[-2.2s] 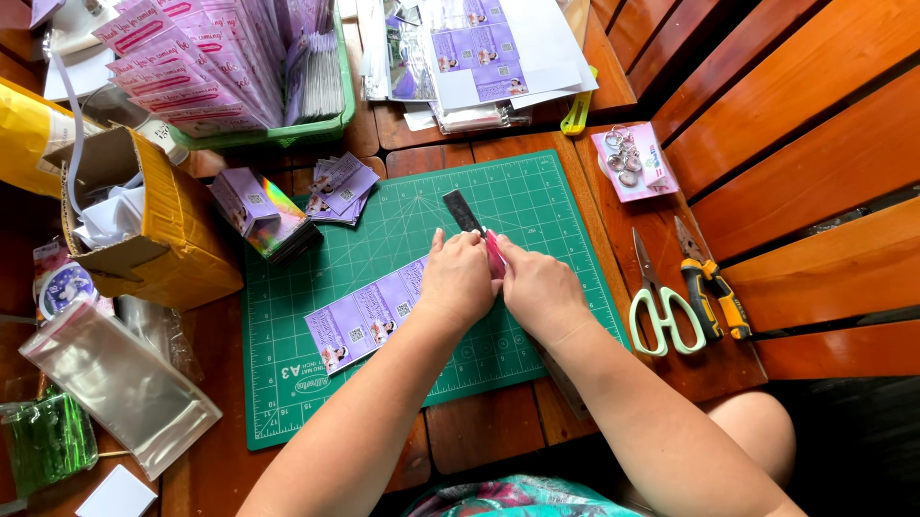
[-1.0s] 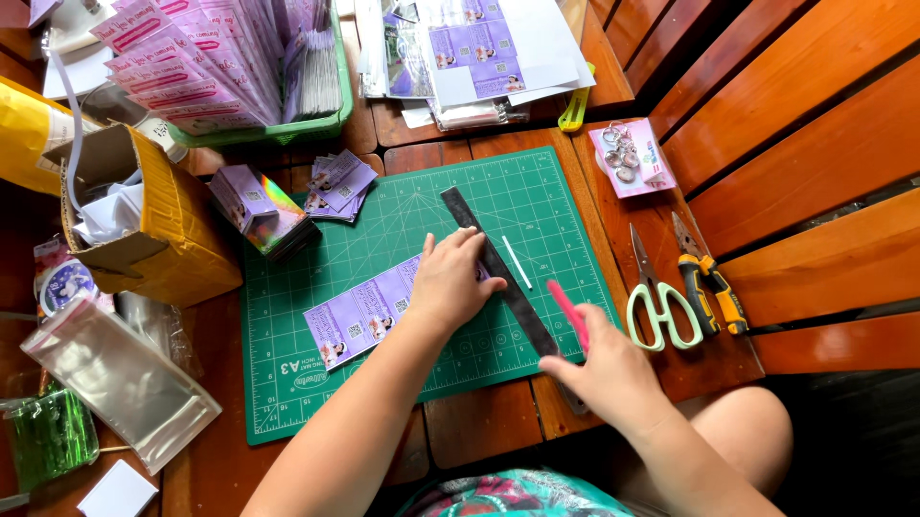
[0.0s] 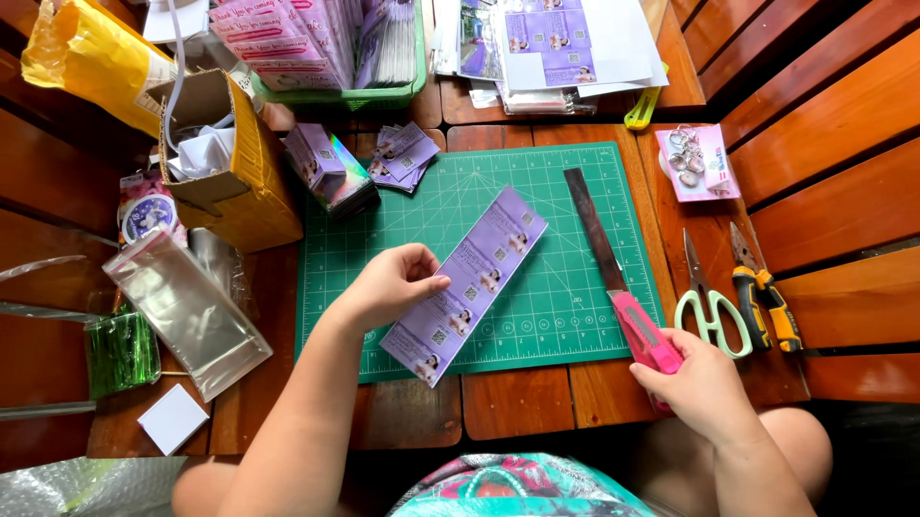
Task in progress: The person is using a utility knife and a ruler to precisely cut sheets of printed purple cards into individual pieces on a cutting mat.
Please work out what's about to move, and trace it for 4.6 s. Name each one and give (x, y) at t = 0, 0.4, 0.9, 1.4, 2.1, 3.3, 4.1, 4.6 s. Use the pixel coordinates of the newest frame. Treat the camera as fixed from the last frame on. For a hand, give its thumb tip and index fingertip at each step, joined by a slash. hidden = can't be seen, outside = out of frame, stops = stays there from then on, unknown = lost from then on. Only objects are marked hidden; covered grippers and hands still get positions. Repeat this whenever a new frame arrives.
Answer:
pink utility knife: (644, 332) (654, 322) (657, 325) (667, 323) (566, 328) (592, 366) stops
dark metal ruler: (611, 273) (620, 264) (623, 266) (635, 254) (524, 258) (529, 276) stops
strip of purple printed cards: (466, 284) (468, 261) (480, 256) (488, 233) (495, 273) stops
left hand: (446, 285)/(435, 285) (454, 275)/(439, 275) (460, 252)/(465, 233) (453, 254)/(484, 208) (506, 292)/(481, 241) (526, 275)/(483, 190) stops
right hand: (633, 369)/(645, 342) (634, 357)/(641, 335) (632, 358)/(643, 334) (637, 355)/(648, 327) (567, 358)/(571, 318) (586, 391)/(595, 360) stops

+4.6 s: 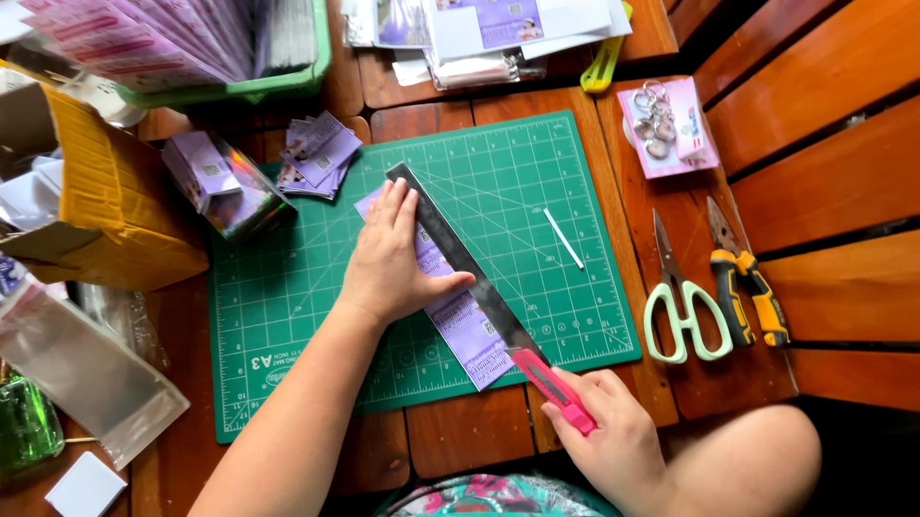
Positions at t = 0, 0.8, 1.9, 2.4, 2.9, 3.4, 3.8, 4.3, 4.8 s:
pink utility knife: (553, 389) (547, 391) (547, 389) (547, 388) (547, 387) (548, 387) (553, 379) (493, 206) (438, 183)
left hand: (472, 283)/(413, 193) (472, 282)/(413, 193) (471, 283)/(411, 193) (472, 284)/(412, 193) (471, 283)/(412, 194) (471, 282)/(413, 194) (494, 304)/(419, 191) (496, 316)/(416, 198) (459, 292)/(415, 200)
right hand: (547, 410)/(554, 371) (545, 409)/(552, 368) (545, 408)/(550, 367) (546, 407)/(550, 367) (546, 407)/(550, 367) (546, 407)/(551, 369) (549, 404)/(555, 374) (495, 229)/(492, 199) (443, 201)/(434, 164)

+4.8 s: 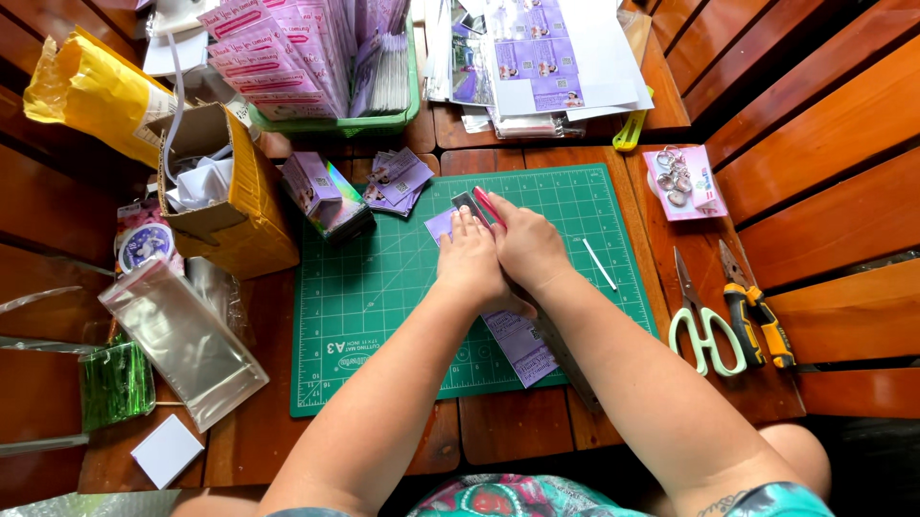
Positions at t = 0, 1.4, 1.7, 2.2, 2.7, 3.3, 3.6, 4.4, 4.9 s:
pink utility knife: (492, 213) (505, 246) (518, 271) (547, 316) (578, 364) (648, 397) (658, 271) (614, 306) (590, 361)
left hand: (511, 298)/(478, 221) (520, 306)/(478, 219) (531, 318)/(479, 219) (540, 320)/(478, 218) (539, 322)/(475, 214) (536, 321)/(472, 214) (538, 320)/(478, 221) (486, 255)/(454, 211) (492, 243)/(445, 204)
right hand: (496, 227)/(489, 197) (513, 249)/(499, 228) (532, 276)/(517, 253) (565, 328)/(547, 295) (598, 386)/(583, 346) (656, 423)/(635, 379) (632, 301)/(644, 286) (593, 338)/(618, 318) (586, 400)/(593, 355)

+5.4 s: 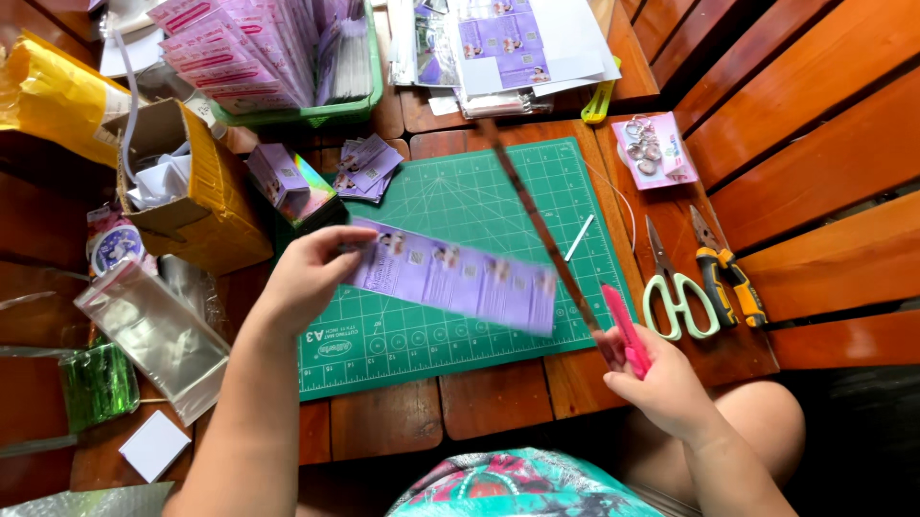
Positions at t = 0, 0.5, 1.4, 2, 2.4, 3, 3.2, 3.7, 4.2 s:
pink utility knife: (627, 332) (578, 351) (570, 359) (568, 372) stops
dark metal ruler: (551, 247) (515, 285) stops
strip of purple printed cards: (447, 276) (448, 256) stops
left hand: (368, 260)/(385, 249) (390, 303)/(385, 274) (493, 262)/(476, 221) stops
right hand: (606, 380)/(597, 353) (578, 392)/(568, 335) (571, 391)/(560, 339) (567, 399)/(557, 344) stops

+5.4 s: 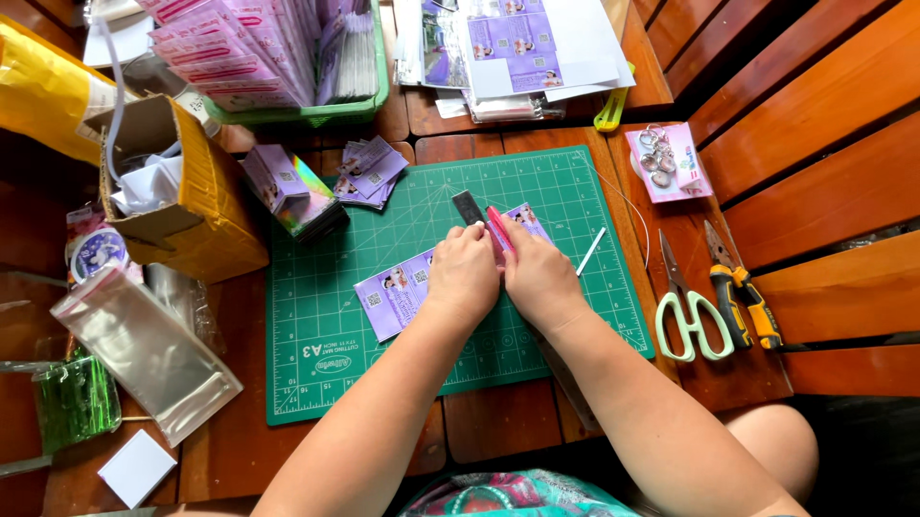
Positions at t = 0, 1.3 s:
pink utility knife: (502, 236) (522, 293)
right hand: (507, 253)/(501, 216) (545, 311)/(524, 276)

